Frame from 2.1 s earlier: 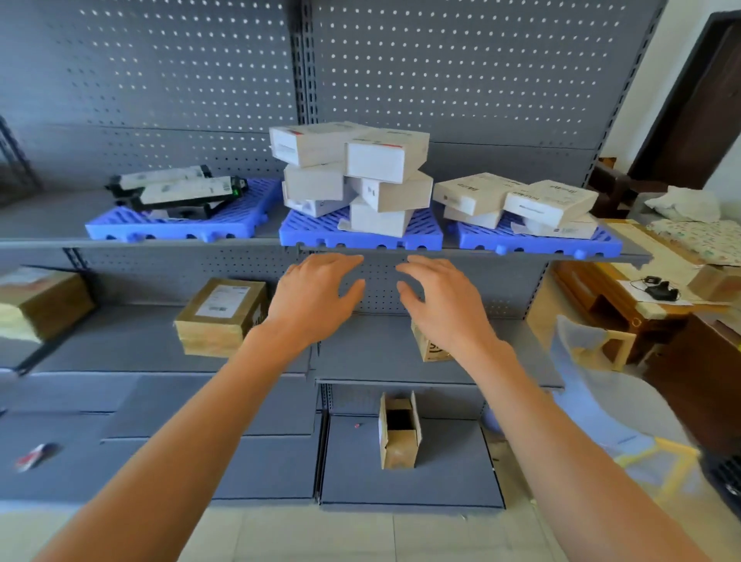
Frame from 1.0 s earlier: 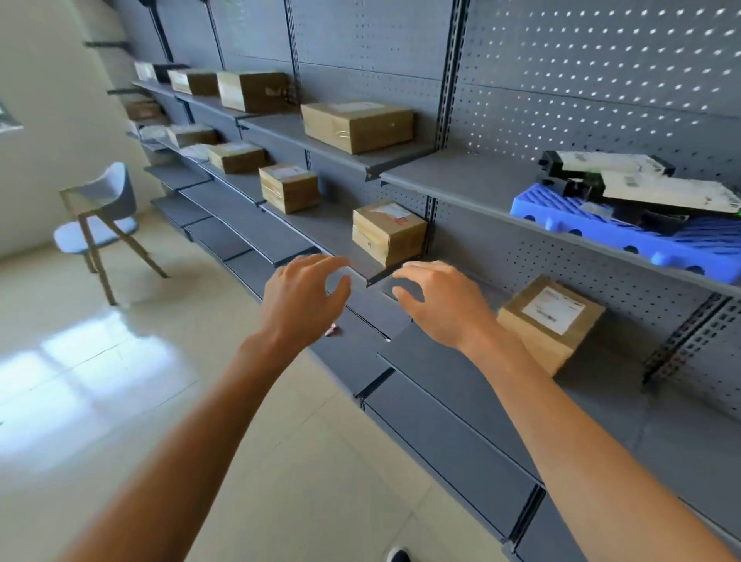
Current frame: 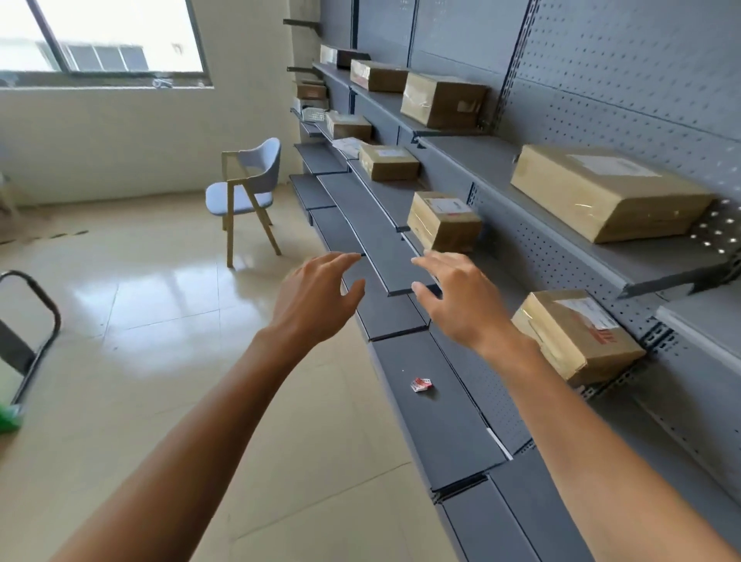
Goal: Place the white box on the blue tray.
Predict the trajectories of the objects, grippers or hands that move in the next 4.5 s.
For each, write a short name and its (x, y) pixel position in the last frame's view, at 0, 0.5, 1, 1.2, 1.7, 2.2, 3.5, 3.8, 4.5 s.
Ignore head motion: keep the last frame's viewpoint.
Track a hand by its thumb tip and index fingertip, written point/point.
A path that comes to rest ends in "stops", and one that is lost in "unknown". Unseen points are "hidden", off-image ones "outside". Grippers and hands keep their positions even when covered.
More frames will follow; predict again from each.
left hand: (364, 278)/(358, 252) (293, 219)/(291, 202) (296, 169)/(293, 160) (297, 161)/(294, 153) (274, 134)/(272, 127) (291, 122)/(292, 117) (332, 128)/(337, 127) (340, 137)/(345, 135) (339, 144)/(344, 145)
right hand: (418, 281)/(416, 256) (340, 219)/(343, 205) (337, 172)/(338, 164) (331, 167)/(331, 160) (300, 137)/(300, 132) (313, 130)/(315, 127) (342, 134)/(349, 133) (346, 146)/(355, 142) (347, 153)/(356, 150)

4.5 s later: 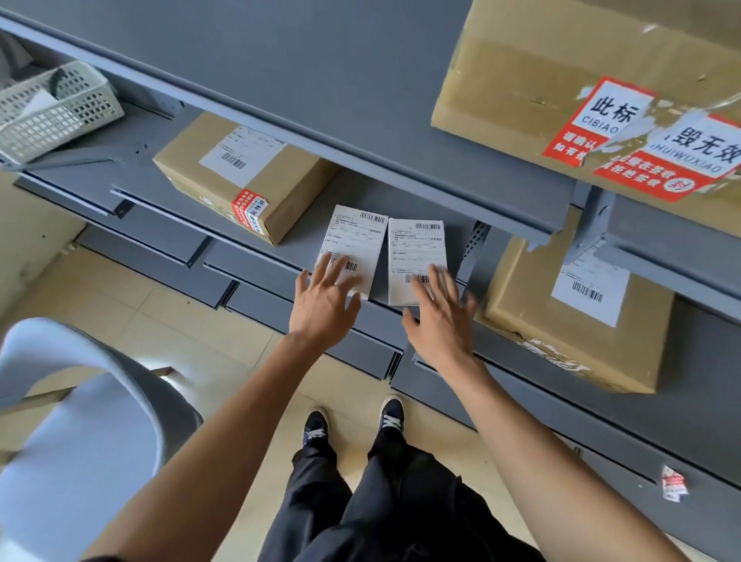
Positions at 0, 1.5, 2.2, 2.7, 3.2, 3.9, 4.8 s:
flat white box with shipping label: (351, 248) (392, 265) outside hidden hidden hidden hidden
flat white box with shipping label: (417, 261) (505, 335) outside hidden hidden hidden hidden
left hand: (358, 296)/(360, 278) (376, 328)/(393, 296) outside unknown
right hand: (409, 311)/(416, 279) (455, 384)/(498, 357) outside unknown

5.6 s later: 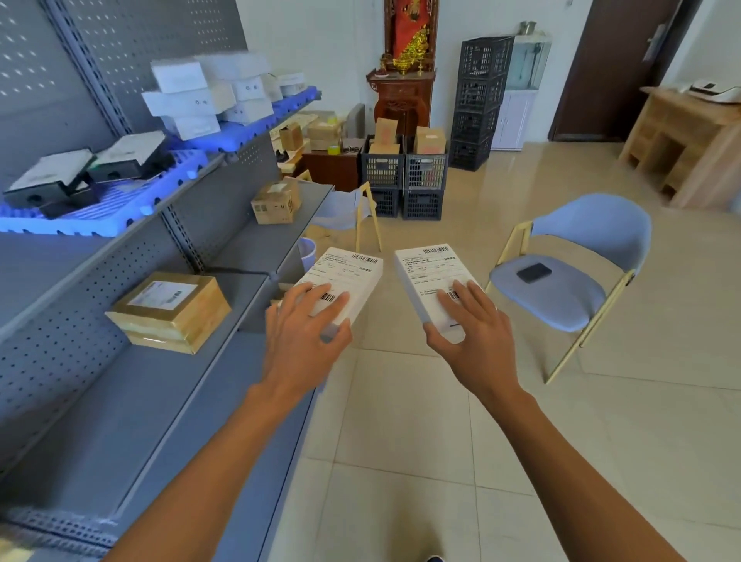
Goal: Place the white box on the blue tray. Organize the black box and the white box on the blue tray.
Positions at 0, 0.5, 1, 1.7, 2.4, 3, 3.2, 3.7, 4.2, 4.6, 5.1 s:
flat white box with shipping label: (339, 285) (355, 214) (348, 155) (346, 108) (289, 64) (255, 67) (253, 70) (261, 69) stops
flat white box with shipping label: (439, 286) (431, 211) (415, 159) (392, 107) (328, 63) (289, 58) (287, 62) (290, 60) (292, 62) (292, 62) hidden
left hand: (341, 323)/(340, 300) (360, 237)/(355, 223) (353, 174)/(349, 162) (352, 118)/(347, 113) (303, 73)/(295, 67) (277, 62)/(269, 67) (277, 67)/(268, 66) (292, 71)/(278, 65) (311, 80)/(298, 73) (331, 115)/(313, 113) (337, 158)/(317, 160)
right hand: (429, 328)/(442, 296) (427, 239)/(433, 220) (409, 181)/(416, 165) (393, 124)/(395, 110) (337, 79)/(335, 66) (301, 66)/(294, 55) (298, 65)/(290, 56) (302, 68)/(291, 59) (316, 77)/(306, 68) (331, 107)/(315, 104) (330, 151)/(310, 148)

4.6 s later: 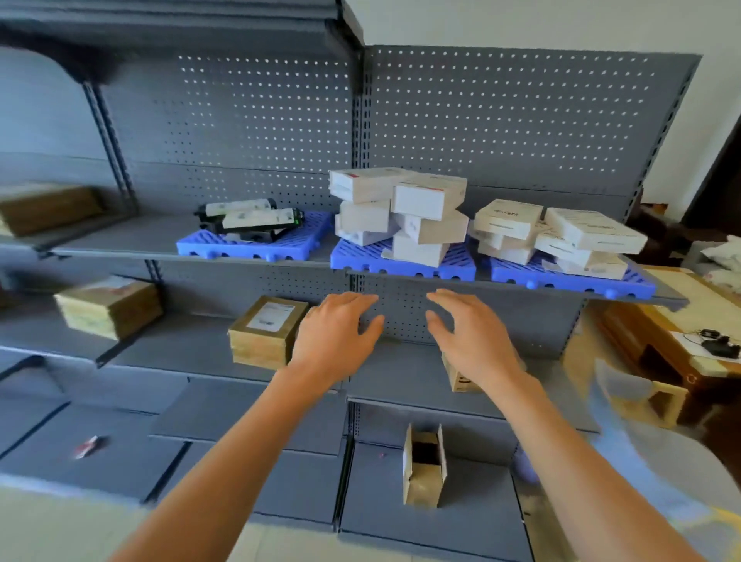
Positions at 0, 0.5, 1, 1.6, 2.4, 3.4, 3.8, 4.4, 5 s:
black box with white label and green corner: (259, 219) (259, 219) (259, 219) (259, 219) (273, 212) (280, 213) (279, 213) (290, 209) (301, 211)
black box with white label: (259, 234) (259, 234) (259, 234) (259, 234) (265, 233) (278, 242) (281, 243) (297, 237) (310, 243)
left hand: (380, 314)/(375, 292) (215, 347)/(212, 326) (222, 288)/(212, 263) (213, 227)/(203, 205) (226, 223)/(235, 211) (246, 229)/(251, 207) (250, 231)/(252, 210) (262, 221)/(265, 202) (276, 228)/(278, 209)
right hand: (430, 310)/(429, 290) (275, 340)/(274, 316) (265, 280)/(269, 256) (265, 233)/(272, 212) (248, 229)/(271, 209) (273, 227)/(279, 210) (272, 225)/(276, 206) (286, 225)/(290, 203) (300, 228)/(302, 209)

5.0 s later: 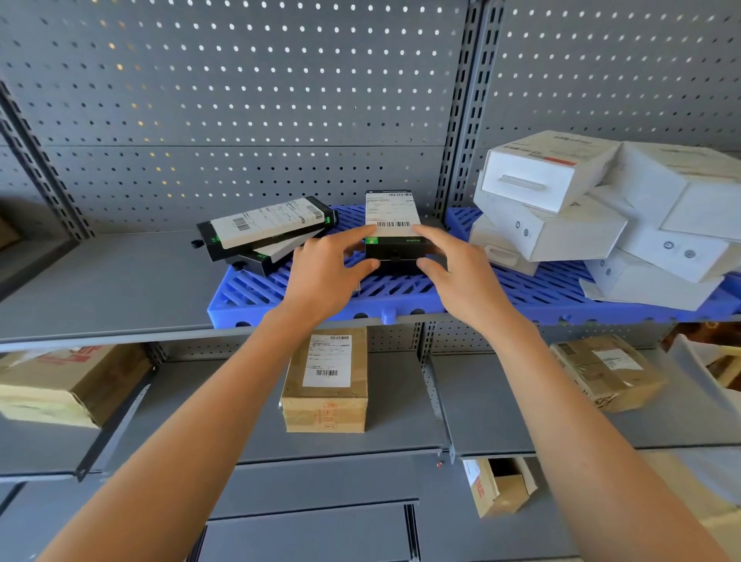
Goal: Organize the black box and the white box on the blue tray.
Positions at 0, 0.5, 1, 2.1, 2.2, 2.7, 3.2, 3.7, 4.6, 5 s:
black box with white label: (266, 224) (266, 224) (266, 224) (273, 216) (276, 216) (277, 217) (275, 218) (291, 218) (290, 223) (293, 227)
black box with white label: (271, 253) (271, 253) hidden (258, 256) (261, 258) (262, 258) (265, 259) (287, 258) (290, 269) (293, 269)
left hand: (374, 261)/(367, 224) (377, 252)/(364, 221) (280, 230)/(281, 209) (215, 250)/(227, 223) (223, 256)/(234, 224) (222, 252)/(230, 221) (223, 250)/(228, 224) (238, 250)/(242, 227) (257, 262)/(257, 240) (267, 266)/(268, 240)
right hand: (423, 258)/(416, 223) (419, 254)/(414, 215) (352, 244)/(345, 206) (255, 253)/(259, 220) (263, 254)/(266, 221) (266, 265)/(265, 224) (275, 264)/(266, 225) (308, 254)/(298, 220) (303, 269)/(300, 240) (323, 273)/(322, 240)

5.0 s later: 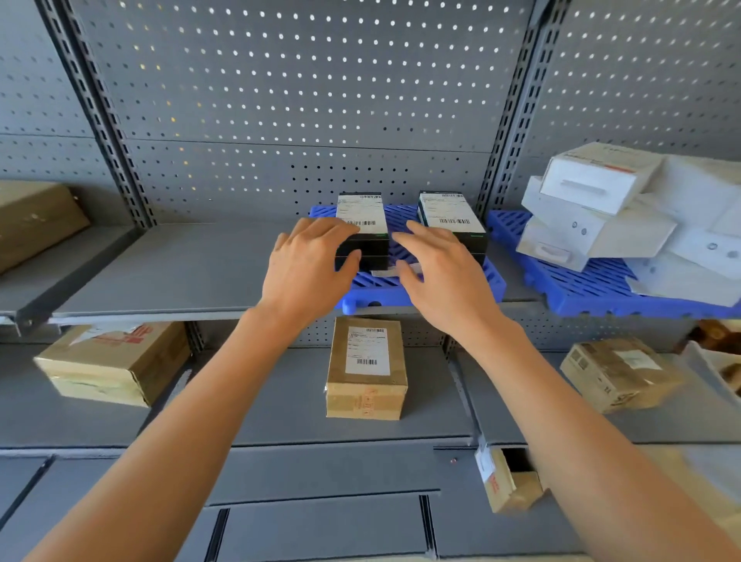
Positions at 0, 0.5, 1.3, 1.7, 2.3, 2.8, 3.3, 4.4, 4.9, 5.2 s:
white box with small round marks: (594, 222) (594, 222) (582, 225) (570, 227) (573, 231) (574, 232) (573, 230) (555, 220) stops
left hand: (352, 253)/(351, 230) (479, 241)/(478, 199) (621, 230)/(567, 157) (585, 224)/(569, 167) (575, 231)/(583, 190) (580, 239)/(588, 196) (585, 236)/(584, 187) (548, 243)/(563, 178) (550, 250)/(555, 178) (557, 256)/(559, 182)
right hand: (404, 260)/(400, 232) (571, 262)/(569, 233) (630, 266)/(639, 226) (623, 257)/(641, 210) (627, 241)/(666, 181) (627, 242)/(662, 183) (624, 245)/(663, 187) (601, 251)/(633, 189) (598, 260)/(630, 191) (598, 267)/(626, 193)

